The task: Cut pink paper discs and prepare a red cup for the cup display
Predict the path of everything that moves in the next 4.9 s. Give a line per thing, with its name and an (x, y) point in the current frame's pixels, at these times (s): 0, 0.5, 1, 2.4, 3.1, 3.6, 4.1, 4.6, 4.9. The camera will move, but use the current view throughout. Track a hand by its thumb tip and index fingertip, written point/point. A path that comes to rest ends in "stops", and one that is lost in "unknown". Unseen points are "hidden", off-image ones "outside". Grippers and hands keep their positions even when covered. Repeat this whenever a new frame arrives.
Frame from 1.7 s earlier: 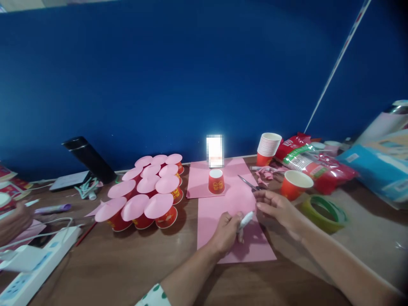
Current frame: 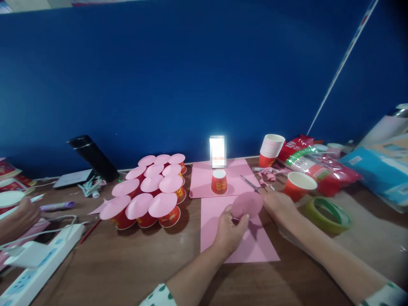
pink paper disc: (247, 206) (255, 209) (219, 191) (215, 193) stops
black-handled scissors: (255, 189) (254, 189) (250, 190) (238, 221) stops
left hand: (248, 215)/(248, 214) (252, 219)/(257, 221) (222, 197)/(217, 205) (220, 197)/(216, 202) (226, 201)/(220, 204) stops
right hand: (263, 195)/(260, 195) (261, 194)/(260, 191) (251, 197)/(245, 189) (236, 231)/(232, 225) (235, 232)/(231, 227) (234, 233)/(231, 226) (234, 231)/(231, 227) (234, 231)/(229, 225) (234, 231)/(229, 224)

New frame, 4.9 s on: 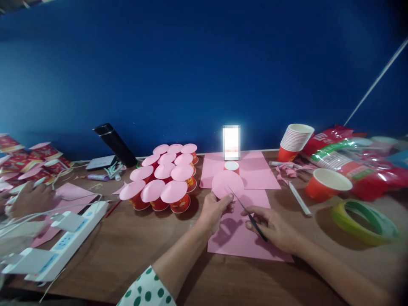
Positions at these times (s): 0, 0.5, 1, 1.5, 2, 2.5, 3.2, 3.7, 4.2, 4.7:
black-handled scissors: (250, 215) (250, 215) (250, 214) (250, 215) (250, 214) (250, 213) (250, 214) (253, 213) (269, 195) (270, 193)
left hand: (237, 193)/(232, 196) (237, 193)/(232, 196) (233, 189)/(228, 193) (229, 187)/(224, 195) (230, 188)/(225, 193) (230, 188)/(224, 194) (231, 188)/(225, 195) (228, 187)/(223, 192) (229, 188)/(223, 192) (235, 195)/(230, 198)
right hand: (244, 225)/(239, 217) (243, 223)/(240, 217) (244, 220)/(242, 216) (243, 223)/(240, 217) (243, 223)/(240, 218) (243, 223)/(239, 217) (243, 221)/(240, 217) (247, 224)/(245, 217) (270, 202)/(272, 198) (271, 202)/(273, 202)

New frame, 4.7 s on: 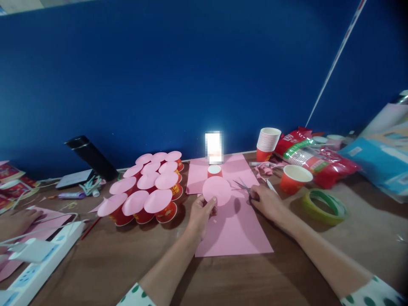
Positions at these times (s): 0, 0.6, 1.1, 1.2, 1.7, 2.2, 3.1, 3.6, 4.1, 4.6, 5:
pink paper disc: (217, 191) (218, 192) (216, 190) (218, 191) (229, 210) (227, 206) (225, 204) (227, 204) (225, 205) (226, 207) (227, 209)
left hand: (218, 197)/(214, 200) (220, 197)/(215, 201) (219, 196)/(213, 199) (221, 196)/(215, 200) (230, 215)/(227, 216) (230, 215)/(227, 217) (228, 213)/(216, 203) (230, 216)/(214, 199) (229, 216)/(212, 199) (222, 210)/(212, 199) (219, 210)/(213, 201)
right hand: (252, 199)/(254, 200) (246, 198)/(245, 196) (244, 236)/(234, 225) (245, 233)/(236, 225) (245, 210)/(241, 202) (237, 212)/(239, 209) (231, 214)/(236, 211) (232, 214)/(235, 209) (231, 216)/(234, 209) (231, 219)/(234, 210) (236, 213)/(238, 208)

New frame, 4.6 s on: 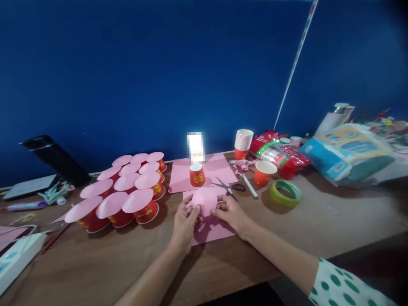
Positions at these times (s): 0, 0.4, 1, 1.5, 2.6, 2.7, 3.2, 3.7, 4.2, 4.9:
pink paper disc: (205, 201) (206, 203) (213, 218) stops
white and blue glue stick: hidden hidden hidden hidden hidden hidden hidden hidden (221, 155) (212, 196)
left hand: (201, 203)/(193, 196) (198, 204)/(193, 197) (208, 218)/(208, 213) (212, 226)/(211, 220) (213, 224)/(210, 223) (213, 222)/(209, 222) (212, 221)/(209, 223) (212, 222)/(208, 223) (212, 221)/(209, 222) (205, 205)/(205, 197)
right hand: (209, 210)/(213, 203) (214, 205)/(216, 202) (243, 191)/(242, 188) (242, 197)/(243, 196) unknown

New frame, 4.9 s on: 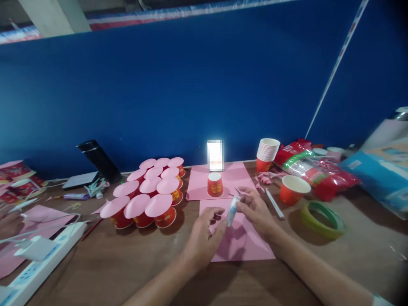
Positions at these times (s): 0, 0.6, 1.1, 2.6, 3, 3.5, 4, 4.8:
white and blue glue stick: (233, 211) (229, 218) (236, 231) (214, 208) (220, 214) (223, 215) (246, 201) (236, 221)
left hand: (225, 220)/(225, 210) (228, 226)/(230, 219) (233, 235)/(234, 231) (215, 208)/(216, 203) (221, 209)/(220, 207) (222, 210)/(223, 206) (219, 216)/(224, 213) (221, 223)/(228, 225)
right hand: (235, 202)/(239, 190) (232, 214)/(232, 211) (230, 231)/(235, 230) (249, 196)/(247, 188) (225, 231)/(222, 220) (229, 226)/(222, 220) (246, 206)/(246, 199) (232, 215)/(233, 216)

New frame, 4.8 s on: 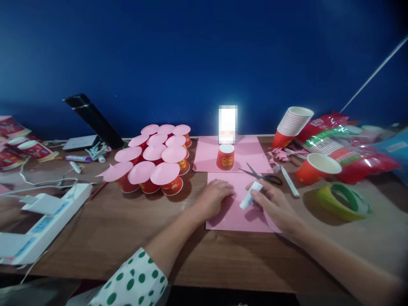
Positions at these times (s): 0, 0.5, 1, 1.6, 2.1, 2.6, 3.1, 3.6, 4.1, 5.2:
white and blue glue stick: (251, 196) (253, 189) (254, 189) (252, 190) (253, 189) (261, 183) (261, 184) (256, 190) (260, 185) (245, 208)
right hand: (248, 189)/(246, 191) (255, 183)/(252, 185) (256, 182)/(252, 185) (253, 183)/(249, 186) (253, 182)/(251, 188) (265, 175)/(261, 181) (263, 176)/(259, 182) (256, 182)/(253, 187) (263, 181)/(257, 183) (241, 210)/(241, 210)

